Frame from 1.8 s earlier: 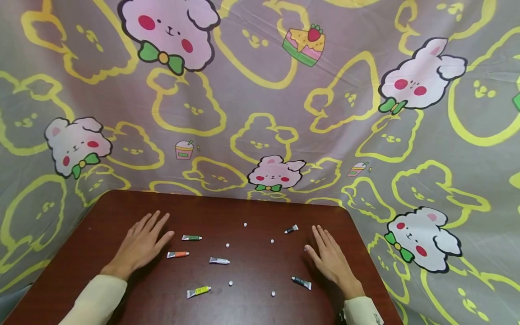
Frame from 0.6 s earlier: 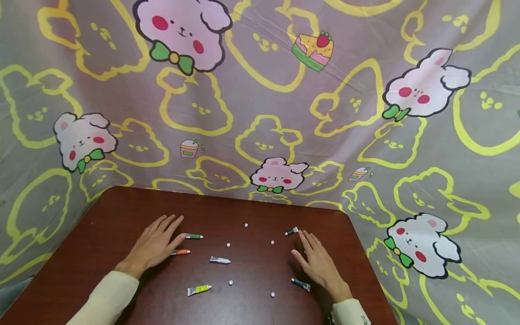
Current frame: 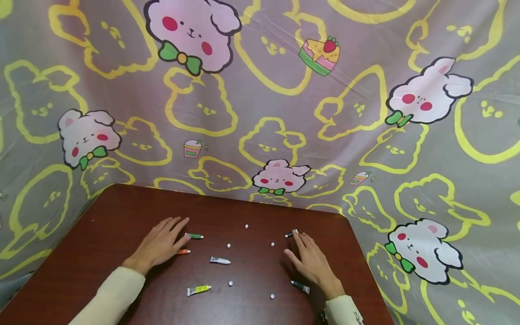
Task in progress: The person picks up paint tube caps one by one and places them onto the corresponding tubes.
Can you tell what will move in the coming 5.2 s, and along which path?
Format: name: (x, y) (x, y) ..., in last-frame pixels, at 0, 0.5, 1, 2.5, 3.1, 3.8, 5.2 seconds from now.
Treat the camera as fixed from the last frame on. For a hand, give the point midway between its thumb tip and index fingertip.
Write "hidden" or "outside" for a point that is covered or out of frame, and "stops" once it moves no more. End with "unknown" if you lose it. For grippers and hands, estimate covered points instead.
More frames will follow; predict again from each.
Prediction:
green paint tube: (194, 236) (194, 236) (194, 236) (196, 237) (197, 237) (198, 237) (219, 239)
small white cap: (272, 244) (272, 244) (272, 244) (272, 245) hidden hidden (268, 255)
left hand: (188, 229) (189, 233) (193, 236) (192, 240) (194, 239) (195, 237) (216, 240)
right hand: (289, 242) (283, 241) (277, 240) (271, 248) (272, 246) (273, 248) (268, 258)

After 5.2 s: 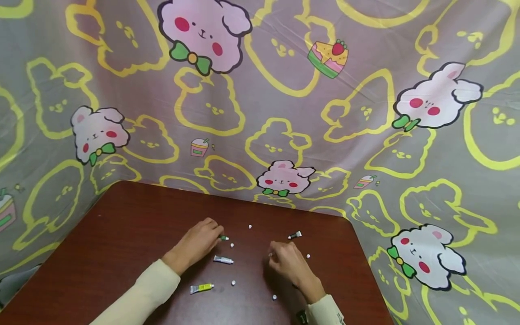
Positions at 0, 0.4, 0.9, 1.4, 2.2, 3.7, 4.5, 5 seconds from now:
green paint tube: (223, 238) (230, 243) (233, 246) (236, 250) (240, 254) (242, 258) stops
small white cap: (271, 255) (267, 258) (264, 260) (261, 260) (256, 259) (247, 259) stops
left hand: (220, 238) (226, 242) (229, 246) (233, 251) (236, 255) (240, 260) stops
right hand: (271, 258) (268, 262) (265, 263) (261, 262) (256, 260) (247, 261) stops

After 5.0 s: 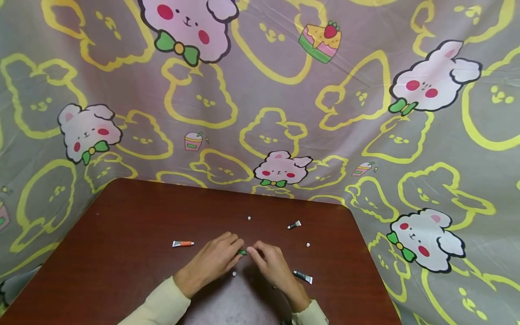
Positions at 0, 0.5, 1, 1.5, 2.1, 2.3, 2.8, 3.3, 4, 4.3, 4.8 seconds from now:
green paint tube: (242, 252) (241, 253) (242, 253) (243, 252) (245, 251) (246, 252) (248, 252) (254, 251) (257, 255) (257, 258) (257, 260)
small white cap: (247, 253) (246, 253) (248, 253) (249, 253) (250, 252) (251, 253) (254, 253) (259, 251) (262, 255) (261, 257) (261, 260)
left hand: (241, 254) (241, 255) (241, 255) (242, 255) (243, 254) (244, 254) (246, 253) (253, 252) (255, 254) (254, 256) (254, 258)
right hand: (248, 253) (248, 254) (248, 255) (247, 255) (249, 255) (250, 255) (253, 255) (259, 250) (268, 243) (269, 241) (274, 234)

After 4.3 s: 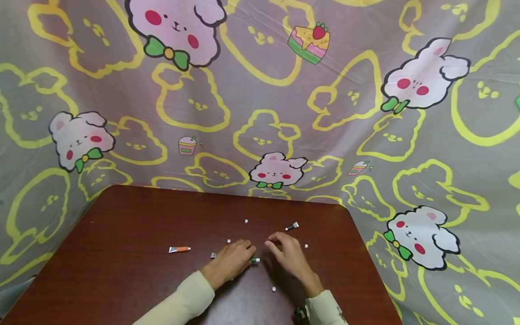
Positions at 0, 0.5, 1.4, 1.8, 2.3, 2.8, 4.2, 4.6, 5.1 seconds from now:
left hand: (251, 259) (251, 261) (251, 262) (249, 263) (239, 253) (232, 248) (227, 239) stops
right hand: (266, 243) (270, 236) (275, 226) (277, 223) (279, 221) (280, 221) (289, 228) stops

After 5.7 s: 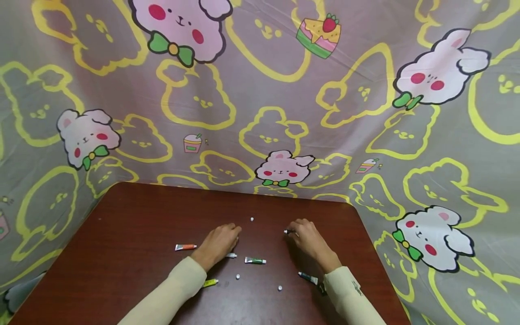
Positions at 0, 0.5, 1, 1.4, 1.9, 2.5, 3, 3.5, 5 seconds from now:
black paint tube: (289, 232) (283, 238) (279, 241) (276, 246) (273, 249) (268, 255) (263, 259) stops
small white cap: hidden (237, 240) (239, 242) (242, 246) (246, 248) (250, 254) (251, 258) stops
left hand: (237, 237) (237, 240) (239, 244) (242, 247) (246, 251) (249, 256) (251, 259) stops
right hand: (288, 234) (281, 240) (277, 244) (274, 249) (271, 252) (268, 257) (263, 261) stops

